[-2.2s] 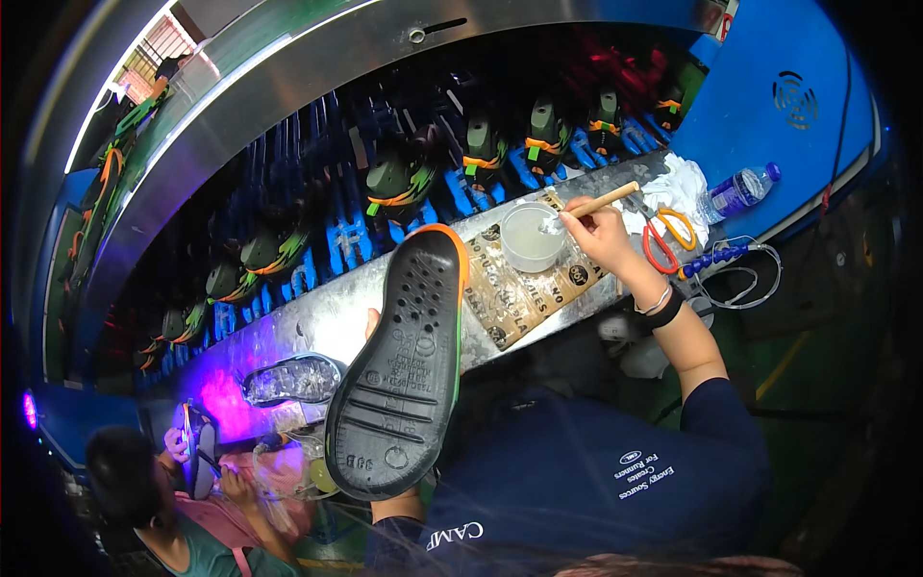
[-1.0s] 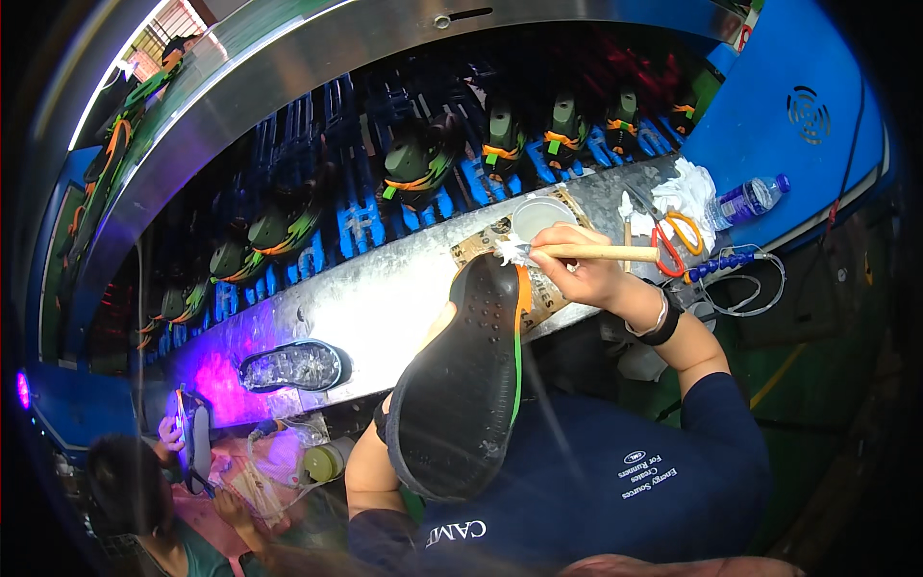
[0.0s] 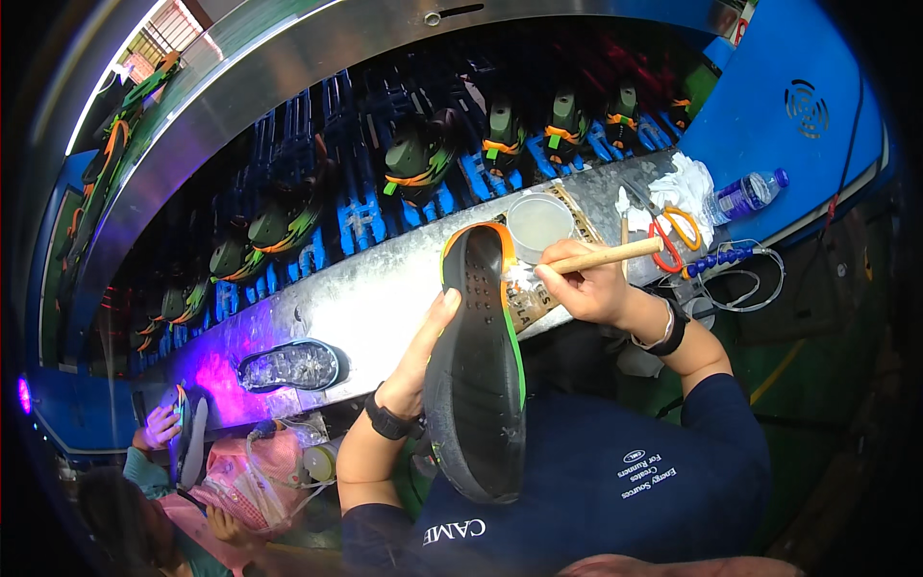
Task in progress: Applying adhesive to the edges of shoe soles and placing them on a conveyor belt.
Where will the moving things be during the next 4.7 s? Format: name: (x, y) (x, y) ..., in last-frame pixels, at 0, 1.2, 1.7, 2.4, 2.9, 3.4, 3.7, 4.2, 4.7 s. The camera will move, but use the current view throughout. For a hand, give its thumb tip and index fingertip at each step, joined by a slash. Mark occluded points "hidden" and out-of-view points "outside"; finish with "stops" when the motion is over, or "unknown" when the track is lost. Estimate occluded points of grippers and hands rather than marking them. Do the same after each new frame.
wooden-handled glue brush: (588, 260) (589, 248) (562, 232) (570, 322) (578, 364) (674, 271) (688, 269) (682, 262) (655, 236)
black sole with orange-green trim: (476, 361) (475, 351) (480, 343) (461, 325) (445, 316) (274, 234) outside outside outside
black sole with orange-green trim: hidden hidden hidden hidden hidden hidden hidden (63, 139) (76, 190)
left hand: (452, 288)/(489, 288) (452, 291)/(469, 273) (461, 292)/(450, 257) (443, 282)/(424, 238) (432, 278)/(412, 227) (227, 314)/(200, 197) outside (296, 99)/(277, 77) (88, 216)/(64, 253)
right hand: (541, 273)/(545, 271) (547, 259)/(547, 256) (513, 245)/(519, 244) (509, 334)/(523, 333) (514, 379)/(525, 375) (622, 282)/(623, 282) (645, 273)/(644, 276) (640, 268)/(640, 268) (627, 239)/(627, 238)

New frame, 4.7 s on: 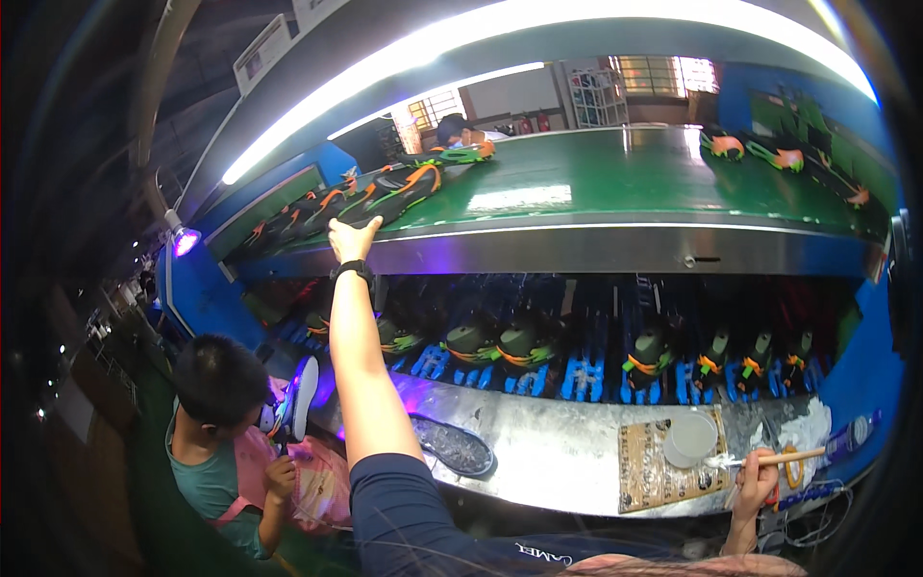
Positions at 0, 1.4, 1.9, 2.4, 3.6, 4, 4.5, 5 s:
wooden-handled glue brush: (772, 459) (777, 447) (734, 424) (729, 437) (697, 472) (695, 478) (702, 471) (695, 460)
black sole with orange-green trim: (389, 198) (453, 329) (585, 477) (581, 430) (576, 409) (568, 424) (582, 395) (600, 399)
left hand: (377, 220)/(334, 221) (352, 323)/(383, 284) (551, 495)/(575, 462) (569, 479)/(575, 435) (601, 488)/(608, 437) (600, 485)/(604, 439) (600, 477)/(604, 423) (597, 440)/(597, 396)
right hand: (753, 457)/(753, 457) (744, 448)/(743, 448) (711, 428)/(713, 429) (704, 445)/(705, 445) (657, 476)/(660, 474) (654, 483)/(655, 481) (665, 476)/(666, 472) (654, 469)/(657, 466)

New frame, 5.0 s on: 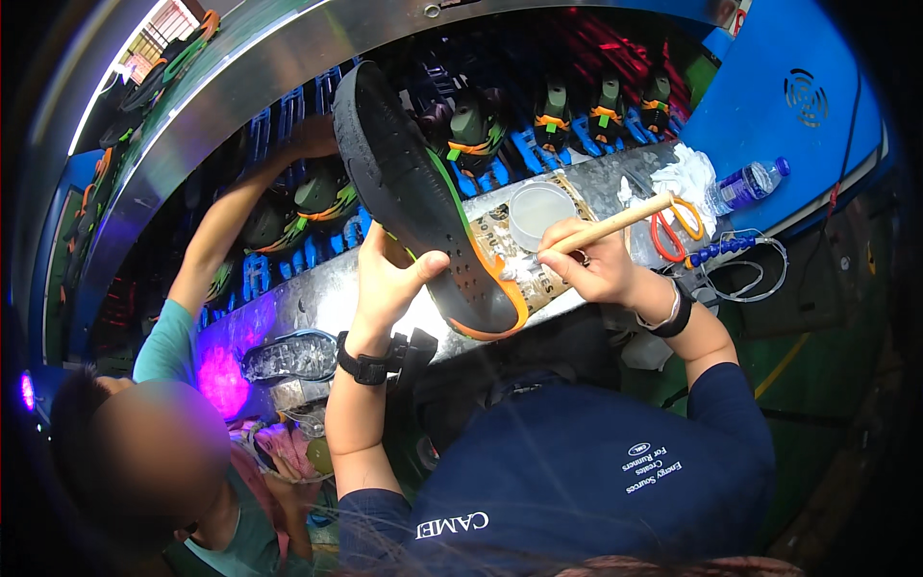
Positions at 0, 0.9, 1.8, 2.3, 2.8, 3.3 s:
wooden-handled glue brush: (594, 232) (579, 263) (612, 232) (725, 265) (694, 244) (682, 219)
black sole with orange-green trim: (424, 205) (455, 227) (471, 254) outside outside outside
left hand: (446, 259)/(418, 202) (468, 270)/(444, 212) (480, 299)/(458, 230) outside (180, 85)/(176, 88) (123, 111)/(113, 115)
right hand: (545, 260)/(546, 256) (519, 265)/(524, 262) (546, 221)/(552, 211) (693, 249)/(697, 242) (662, 236)/(665, 229) (650, 209)/(652, 204)

